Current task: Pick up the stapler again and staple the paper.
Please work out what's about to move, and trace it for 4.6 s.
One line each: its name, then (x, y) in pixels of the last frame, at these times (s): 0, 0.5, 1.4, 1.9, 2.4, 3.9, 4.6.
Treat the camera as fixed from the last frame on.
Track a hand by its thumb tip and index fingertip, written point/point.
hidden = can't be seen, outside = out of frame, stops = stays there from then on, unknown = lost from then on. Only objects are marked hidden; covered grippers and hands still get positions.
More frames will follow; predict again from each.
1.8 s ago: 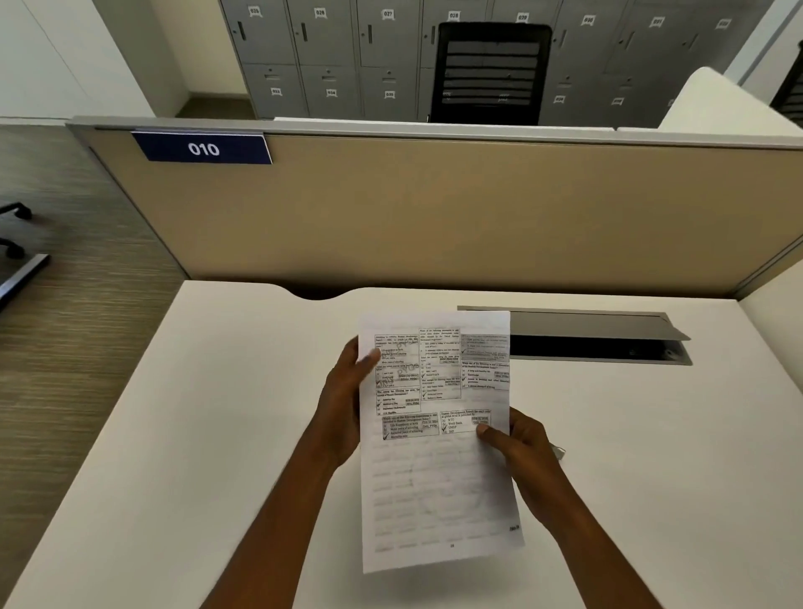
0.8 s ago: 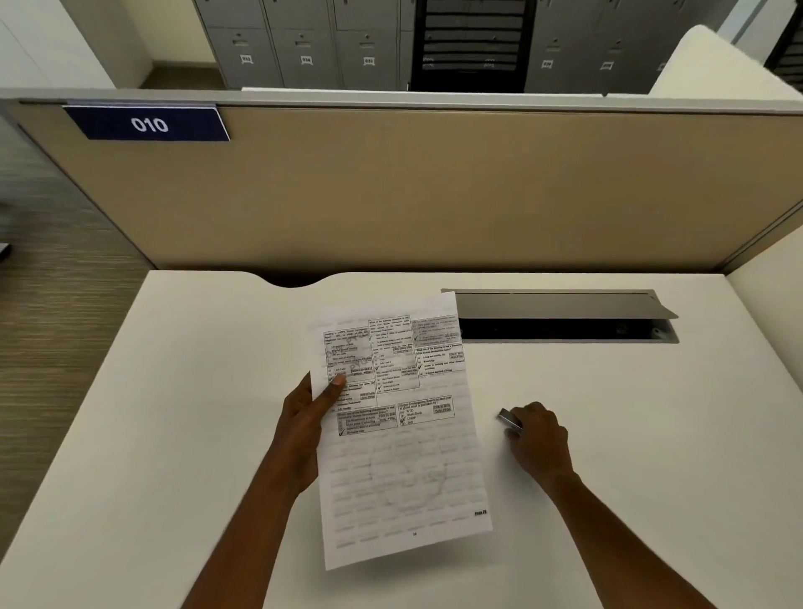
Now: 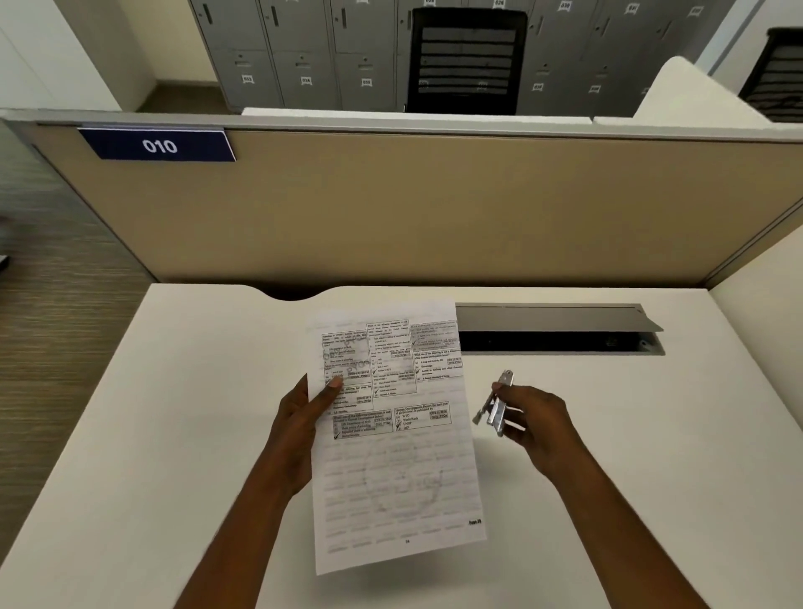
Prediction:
printed paper sheets: (395, 433) (395, 440) (392, 466) (393, 473) (401, 468) (388, 458) (380, 470)
small silver stapler: (499, 404) (527, 342) (435, 352) (417, 354) (387, 306) (381, 307) (358, 314)
left hand: (342, 381)/(350, 363) (343, 379)/(349, 361) (345, 391)/(358, 376) (349, 398)/(362, 382) (351, 394)/(364, 375) (361, 393)/(378, 371) (361, 395)/(379, 377)
right hand: (493, 388)/(493, 393) (525, 308)/(523, 330) (425, 352)/(441, 323) (400, 361)/(409, 337) (366, 318)/(372, 279) (365, 343)/(360, 314) (366, 345)/(364, 323)

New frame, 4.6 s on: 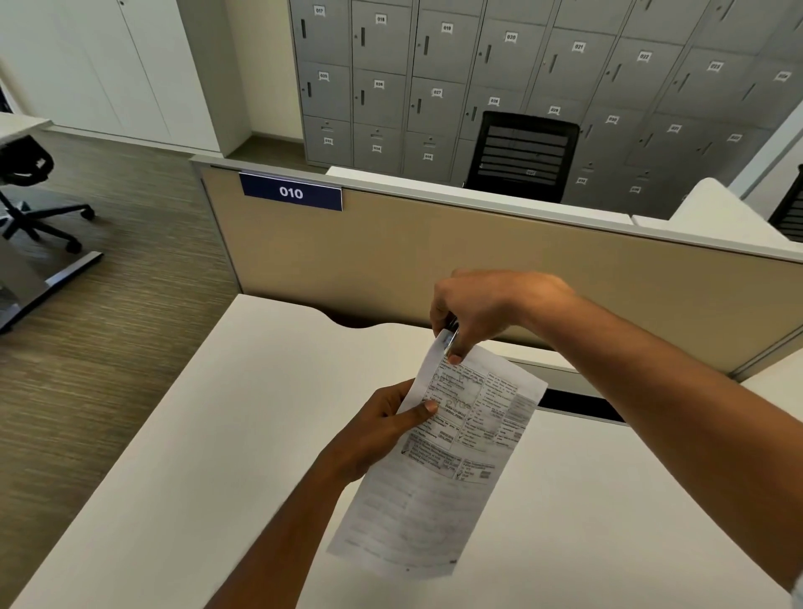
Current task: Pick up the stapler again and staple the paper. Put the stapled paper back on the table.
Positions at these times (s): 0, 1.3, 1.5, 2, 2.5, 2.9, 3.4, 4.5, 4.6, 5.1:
printed paper sheets: (442, 455) (441, 450) (437, 449) (438, 440) (442, 433) (446, 430) (450, 421) (453, 408) (454, 404) (456, 420)
small silver stapler: (452, 330) (486, 300) (528, 323) (543, 435) (530, 475) (527, 485) (535, 482) stops
left hand: (435, 394)/(449, 384) (428, 394)/(441, 384) (426, 394)/(438, 382) (417, 385)/(428, 374) (418, 383)/(429, 369) (425, 380)/(431, 367) (434, 370)/(436, 360) (413, 379)/(419, 366) (412, 377)/(417, 365) (418, 407)/(421, 392)
right hand: (445, 357)/(443, 342) (468, 311)/(463, 300) (524, 320)/(514, 322) (529, 421)/(529, 416) (513, 470)/(522, 481) (516, 480)/(526, 495) (518, 406)/(513, 409) (496, 391)/(499, 373) (498, 390)/(500, 373) (498, 435)/(500, 426)

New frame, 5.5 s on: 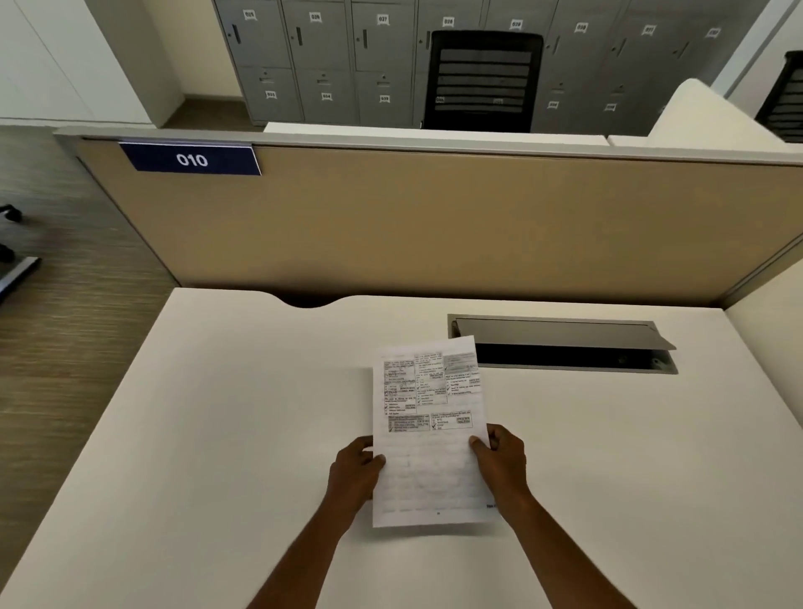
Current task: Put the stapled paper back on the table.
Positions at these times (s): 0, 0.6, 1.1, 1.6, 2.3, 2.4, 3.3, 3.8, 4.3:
printed paper sheets: (432, 434) (439, 448) (438, 444) (440, 446) stops
small silver stapler: (511, 473) (511, 473) (511, 473) (511, 473) (521, 460) (521, 460) (519, 430) (520, 430) (521, 422)
left hand: (380, 459)/(382, 442) (406, 481)/(393, 455) (423, 542)/(379, 444) (419, 533)/(379, 447) (439, 494)/(405, 420) (437, 489)/(409, 422) (433, 489)/(411, 430) (433, 490)/(410, 431) (435, 464)/(402, 409)
right hand: (473, 440)/(471, 430) (465, 471)/(492, 433) (446, 523)/(479, 450) (447, 527)/(478, 450) (509, 466)/(530, 469) (508, 466)/(525, 472) (514, 450)/(525, 456) (514, 449)/(526, 452) (513, 416)/(530, 417)

